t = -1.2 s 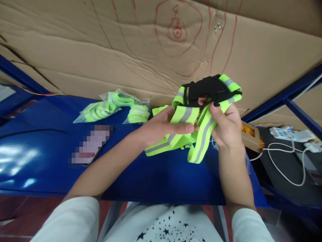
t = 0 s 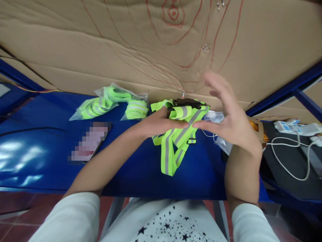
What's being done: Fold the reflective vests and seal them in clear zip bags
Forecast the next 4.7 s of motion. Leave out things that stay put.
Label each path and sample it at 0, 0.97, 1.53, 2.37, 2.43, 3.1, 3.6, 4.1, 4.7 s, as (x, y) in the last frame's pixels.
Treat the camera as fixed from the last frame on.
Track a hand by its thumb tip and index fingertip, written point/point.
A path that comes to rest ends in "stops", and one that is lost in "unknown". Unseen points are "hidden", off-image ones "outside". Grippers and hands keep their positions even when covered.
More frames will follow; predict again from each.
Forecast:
neon reflective strap vest: (181, 128) (185, 128) (185, 123) (191, 125) (190, 126) (189, 124) (197, 126) (184, 128) (186, 125)
left hand: (194, 125)/(195, 114) (196, 141)/(198, 144) (194, 139)/(197, 137) (199, 143)/(201, 146) (199, 140)/(201, 143) (200, 135)/(204, 128) (201, 145)/(200, 141) (193, 137)/(182, 134) (191, 137)/(191, 132)
right hand: (189, 124)/(193, 80) (195, 102)/(187, 117) (180, 127)/(181, 99) (195, 107)/(190, 107) (192, 107)/(187, 104) (191, 106)/(192, 113) (199, 102)/(195, 98) (177, 128)/(177, 106) (181, 112)/(185, 95)

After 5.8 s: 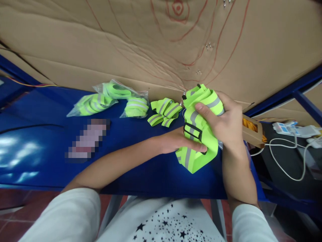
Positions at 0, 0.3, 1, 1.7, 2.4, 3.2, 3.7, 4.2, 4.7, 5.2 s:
neon reflective strap vest: (200, 124) (202, 119) (203, 105) (189, 121) (198, 110) (188, 102) (187, 103) (184, 105) (187, 105) (176, 128)
clear zip bag: (232, 118) (232, 118) (232, 118) (232, 118) (232, 118) (232, 118) (232, 118) (232, 118) (232, 118) (222, 118)
left hand: (209, 151)/(209, 141) (197, 143)/(197, 138) (196, 132)/(196, 118) (194, 142)/(193, 135) (193, 135)/(189, 136) unknown
right hand: (196, 104)/(200, 94) (199, 112)/(209, 86) (201, 101)/(207, 86) (206, 95)/(195, 101) (194, 105)/(199, 102) (184, 113)/(190, 95) (187, 106)/(195, 93) (192, 101)/(184, 98) (195, 102)/(187, 104) (210, 114)/(215, 111)

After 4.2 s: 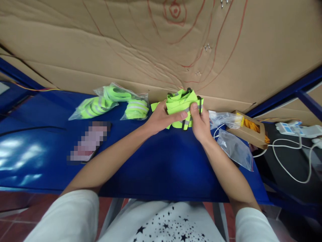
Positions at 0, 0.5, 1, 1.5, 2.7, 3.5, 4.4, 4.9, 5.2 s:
neon reflective strap vest: (183, 108) (186, 107) (175, 130) (183, 156) (177, 139) (174, 137) (179, 135) (180, 139) (178, 143)
clear zip bag: (224, 120) (224, 120) (222, 119) (188, 126) (187, 114) (190, 110) (176, 108) (171, 113) (170, 110)
left hand: (190, 115)/(188, 104) (194, 116)/(189, 101) (182, 133)/(180, 123) (186, 166)/(183, 142) (178, 143)/(178, 127) (175, 135)/(175, 127) (180, 140)/(173, 129) (176, 140)/(179, 126) (172, 129)/(176, 123)
right hand: (191, 104)/(183, 100) (194, 104)/(187, 105) (210, 115)/(216, 112) (194, 138)/(193, 137) (196, 141)/(190, 137) (195, 142)/(196, 148) (180, 143)/(181, 129) (184, 145)/(190, 127) (181, 150)/(187, 129)

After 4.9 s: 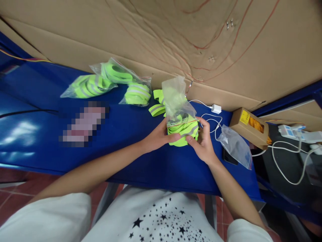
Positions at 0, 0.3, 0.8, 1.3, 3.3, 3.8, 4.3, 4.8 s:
neon reflective strap vest: (183, 130) (181, 134) (186, 133) (183, 130) (173, 121) (169, 118) (179, 131) (173, 146)
clear zip bag: (177, 101) (176, 97) (172, 100) (170, 109) (176, 122) (172, 120) (184, 132) (175, 140)
left hand: (180, 131)/(183, 117) (176, 119)/(180, 114) (182, 125)/(187, 122) (183, 131)/(188, 125) (187, 139)/(191, 134) (181, 128)/(188, 133) (193, 189)/(189, 173) (174, 129)/(183, 129)
right hand: (186, 137)/(194, 119) (183, 142)/(192, 121) (190, 136)/(196, 115) (188, 131)/(192, 119) unknown

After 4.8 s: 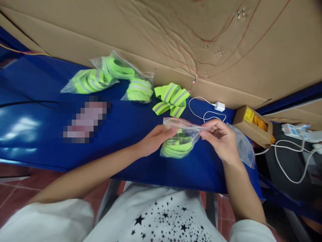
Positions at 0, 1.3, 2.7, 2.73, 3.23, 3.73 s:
neon reflective strap vest: (178, 144) (173, 146) (177, 161) (177, 161) (177, 164) (176, 167)
clear zip bag: (180, 138) (175, 138) (177, 155) (177, 155) (177, 160) (176, 164)
left hand: (179, 127)/(188, 127) (168, 118)/(174, 120) (180, 135)/(186, 135) (180, 135)/(186, 135) (182, 138)/(184, 138) (183, 139)/(181, 142)
right hand: (199, 135)/(204, 130) (198, 131)/(198, 133) (189, 142)/(190, 143) (188, 142)/(190, 143) (185, 143)/(186, 143) (183, 142)/(183, 141)

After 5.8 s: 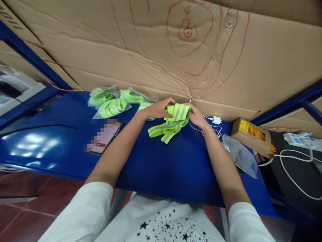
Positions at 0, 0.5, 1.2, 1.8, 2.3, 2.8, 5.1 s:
neon reflective strap vest: (172, 121) (179, 125) (184, 124) (181, 121) (182, 122) (181, 120) (176, 103)
left hand: (173, 117)/(177, 106) (178, 108)/(179, 110) (184, 120)/(196, 94) (180, 101)/(184, 92) (182, 96)/(180, 98) unknown
right hand: (186, 112)/(179, 106) (191, 121)/(185, 102) (194, 102)/(192, 102) (204, 94)/(196, 101) (201, 109)/(199, 102) (192, 112)/(189, 105) outside

